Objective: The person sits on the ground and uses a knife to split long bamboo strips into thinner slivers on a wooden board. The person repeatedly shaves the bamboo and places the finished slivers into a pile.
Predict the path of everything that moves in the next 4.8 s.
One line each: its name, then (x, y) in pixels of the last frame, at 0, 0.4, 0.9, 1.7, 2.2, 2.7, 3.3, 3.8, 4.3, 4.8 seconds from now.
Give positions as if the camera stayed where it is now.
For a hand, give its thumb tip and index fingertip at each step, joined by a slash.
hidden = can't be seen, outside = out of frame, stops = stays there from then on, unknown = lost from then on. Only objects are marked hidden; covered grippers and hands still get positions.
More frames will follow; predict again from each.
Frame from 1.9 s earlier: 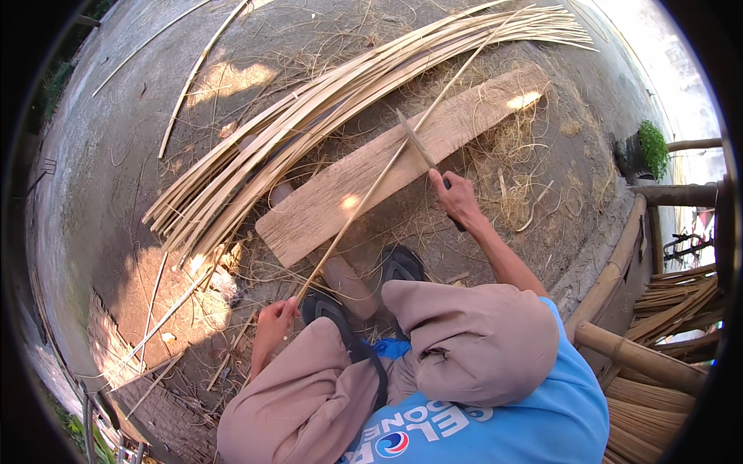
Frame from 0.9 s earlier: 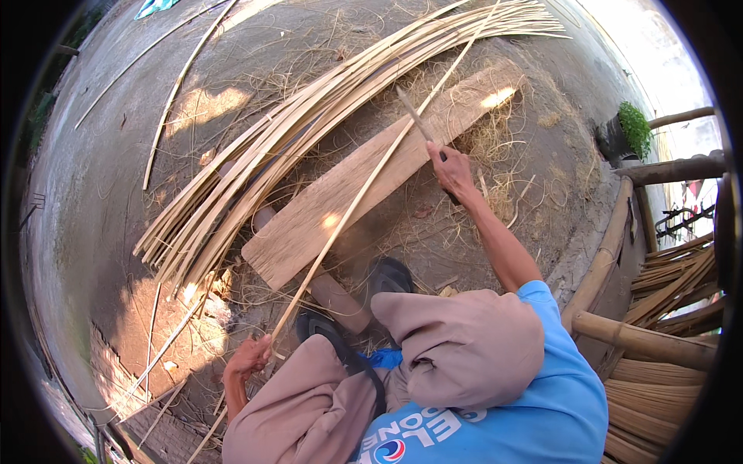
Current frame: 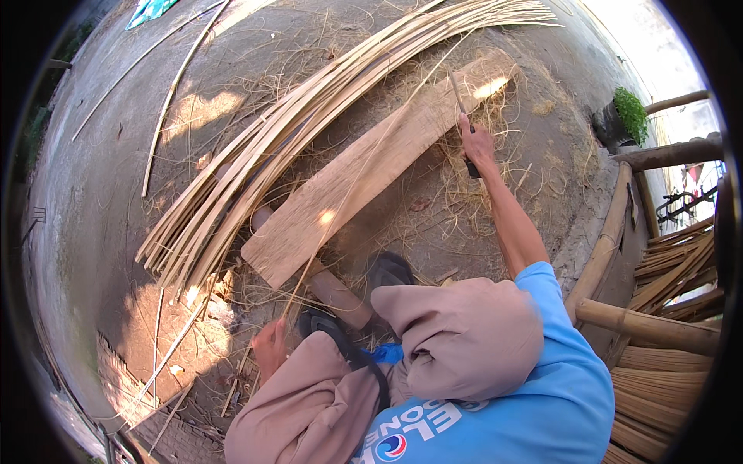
knife with black handle: (463, 113) (356, 244) (435, 135) (358, 228) (398, 167) (398, 164) (354, 248) (349, 263) (444, 122) (359, 234)
long thin bamboo strip: (339, 208) (337, 224) (336, 227) (319, 245) (330, 238) (334, 232) (340, 225) (332, 228) (328, 257) (328, 256)
left hand: (284, 316)/(283, 311) (301, 290)/(298, 277) (277, 322)/(274, 309) (289, 301)/(283, 315) (264, 351)/(259, 362) (308, 305)/(293, 286) (299, 306)/(304, 305) (297, 304)/(300, 317) (264, 375)/(269, 386) (281, 334)/(278, 355)
right hand: (456, 120)/(462, 144) (372, 253)/(392, 252) (428, 155)/(442, 174) (371, 248)/(390, 246) (410, 179)/(431, 191) (396, 182)/(408, 199) (378, 242)/(397, 242) (375, 249)/(394, 242) (439, 137)/(455, 158) (388, 234)/(402, 234)

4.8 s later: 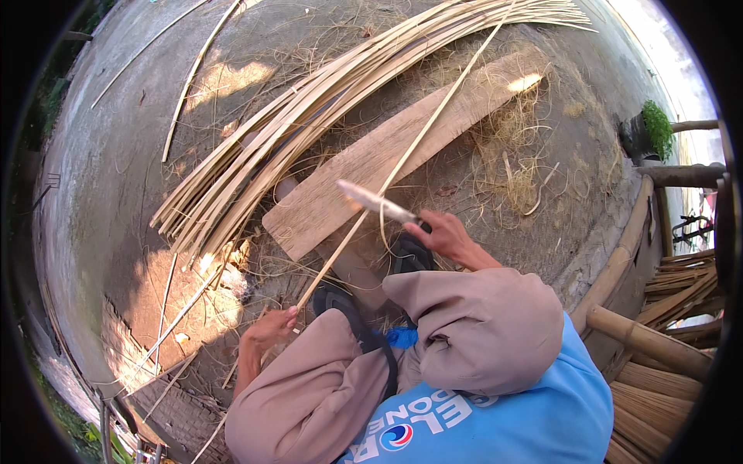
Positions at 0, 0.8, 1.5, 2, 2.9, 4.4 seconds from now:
knife with black handle: (390, 210) (394, 204) (482, 125) (399, 216) (375, 255) (426, 157)
long thin bamboo strip: (354, 230) (362, 246) (344, 215) (361, 230) (361, 215) (352, 226)
left hand: (296, 304)/(290, 325) (273, 340)/(279, 352) (298, 283)/(301, 280) (316, 287)/(312, 278) (310, 297)/(301, 309) (333, 254)/(330, 245)
right hand: (420, 214)/(433, 216) (413, 208)/(429, 215) (480, 138)/(477, 156) (420, 229)/(432, 229) (403, 244)/(423, 245) (436, 178)/(449, 190)

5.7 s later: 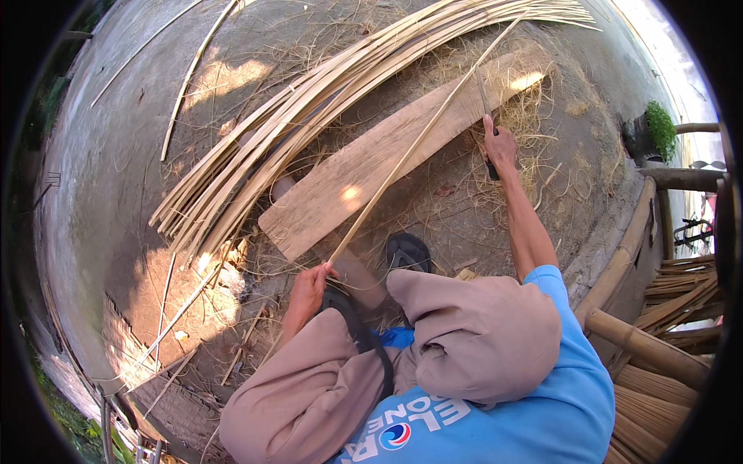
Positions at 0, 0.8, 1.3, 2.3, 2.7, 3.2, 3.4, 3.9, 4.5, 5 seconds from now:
knife with black handle: (488, 111) (365, 234) (360, 237) (435, 138) (366, 224) (469, 131) (411, 154) (411, 158) (422, 156) (479, 113)
long thin bamboo strip: (358, 223) (345, 223) (337, 240) (324, 236) (327, 244) (330, 242) (324, 241) (333, 245) (333, 246) (327, 251)
left hand: (327, 263)/(333, 276) (308, 278)/(316, 302) (304, 280)/(304, 303) (304, 277)/(303, 285) (299, 276)/(292, 299) (284, 295)/(274, 314) (277, 304)/(270, 325) (296, 302)/(296, 317) (290, 316)/(287, 335) (274, 327)/(270, 350)
right hand: (473, 124)/(480, 148) (392, 228)/(411, 224) (390, 233)/(408, 235) (443, 154)/(456, 175) (389, 233)/(407, 231) (469, 144)/(477, 167) (423, 170)/(442, 183) (419, 175)/(436, 188) (436, 174)/(455, 180) (476, 122)/(483, 147)

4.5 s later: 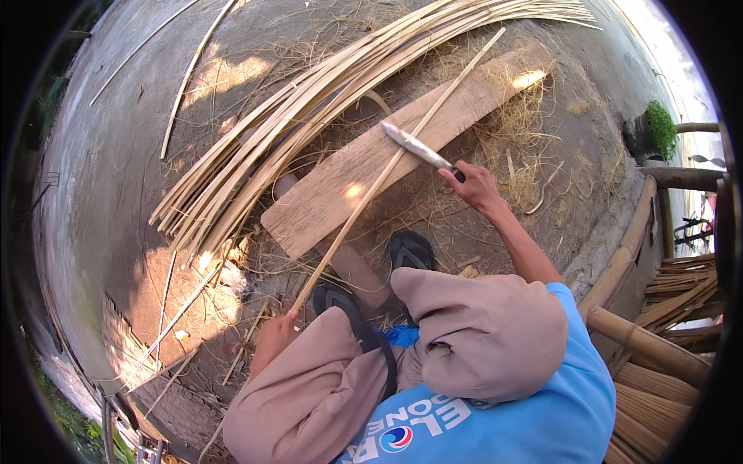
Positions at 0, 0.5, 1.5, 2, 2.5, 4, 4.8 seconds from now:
knife with black handle: (427, 154) (483, 112) (491, 115) (472, 125) (431, 136) (510, 92) (350, 231)
long thin bamboo strip: (336, 244) (330, 248) (334, 257) (319, 253) (323, 256) (333, 243) (316, 262)
left hand: (292, 313)/(289, 333) (275, 325)/(271, 348) (269, 332)/(269, 355) (293, 280)/(295, 294) (314, 282)/(313, 281) (299, 292)/(298, 287) (305, 284)/(302, 297)
right hand: (441, 173)/(459, 178) (481, 121)/(487, 146) (491, 127)/(502, 148) (469, 143)/(467, 158) (435, 154)/(445, 164) (508, 97)/(517, 122) (369, 246)/(389, 246)

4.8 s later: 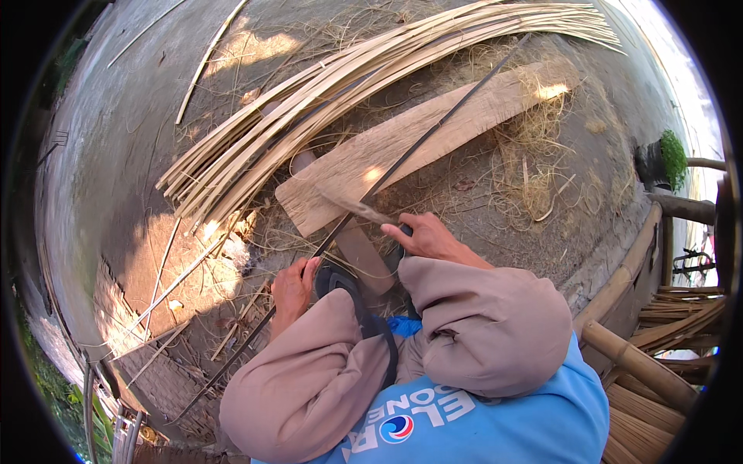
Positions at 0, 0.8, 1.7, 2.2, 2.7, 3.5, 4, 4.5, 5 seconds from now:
knife with black handle: (368, 212) (458, 146) (447, 155) (457, 147) (483, 115) (363, 212) (460, 142) (514, 117) (476, 127)
long thin bamboo strip: (329, 239) (331, 228) (321, 247) (315, 248) (304, 261) (294, 243) (297, 245) (294, 250) (305, 247)
left hand: (314, 259)/(308, 273) (313, 249)/(305, 260) (313, 266)/(306, 254) (289, 277)/(285, 286) (263, 305)/(259, 316) (291, 252)/(288, 236) (292, 255)/(290, 243) (274, 270)/(275, 264) (302, 250)/(305, 266)
right hand: (386, 229)/(404, 233) (466, 171)/(484, 187) (450, 171)/(451, 193) (461, 177)/(473, 193) (488, 127)/(501, 151) (380, 231)/(396, 229) (459, 160)/(465, 179) (514, 126)/(509, 153) (478, 138)/(485, 162)

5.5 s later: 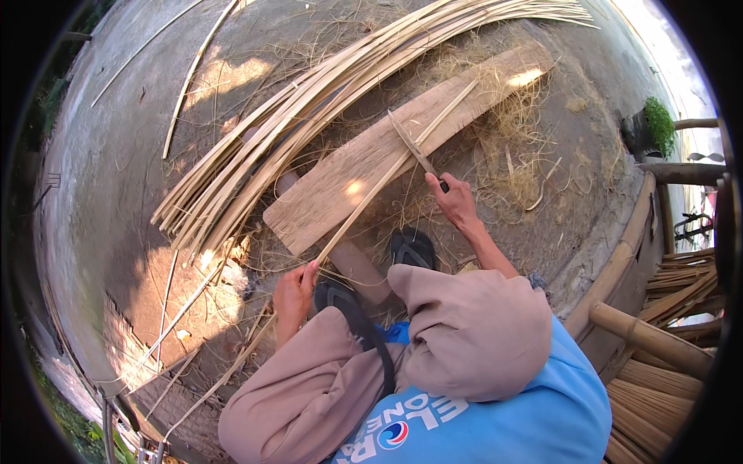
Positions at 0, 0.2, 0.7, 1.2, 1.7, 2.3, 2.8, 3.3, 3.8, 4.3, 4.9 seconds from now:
knife with black handle: (420, 158) (385, 211) (491, 117) (440, 158) (492, 123) (450, 121) (434, 149) (392, 197) (418, 147) (412, 156) (443, 137)
long thin bamboo strip: (313, 264) (309, 263) (298, 267) (291, 264) (293, 261) (292, 265) (303, 277) (310, 275) (291, 288) (286, 273) (289, 277)
left hand: (314, 262)/(309, 286) (306, 264)/(301, 290) (292, 271)/(286, 299) (287, 261)/(274, 284) (285, 258)/(275, 281) (289, 265)/(280, 290) (297, 284)/(294, 305) (306, 282)/(299, 293) (285, 300)/(283, 307) (295, 271)/(290, 255) (292, 280)/(288, 272)
right hand: (425, 180)/(439, 191) (406, 223)/(423, 217) (488, 125)/(492, 150) (438, 174)/(448, 189) (489, 133)/(492, 157) (450, 132)/(459, 155) (440, 166)/(456, 184) (413, 195)/(432, 200) (439, 145)/(457, 160) (418, 172)/(429, 190) (447, 149)/(455, 171)

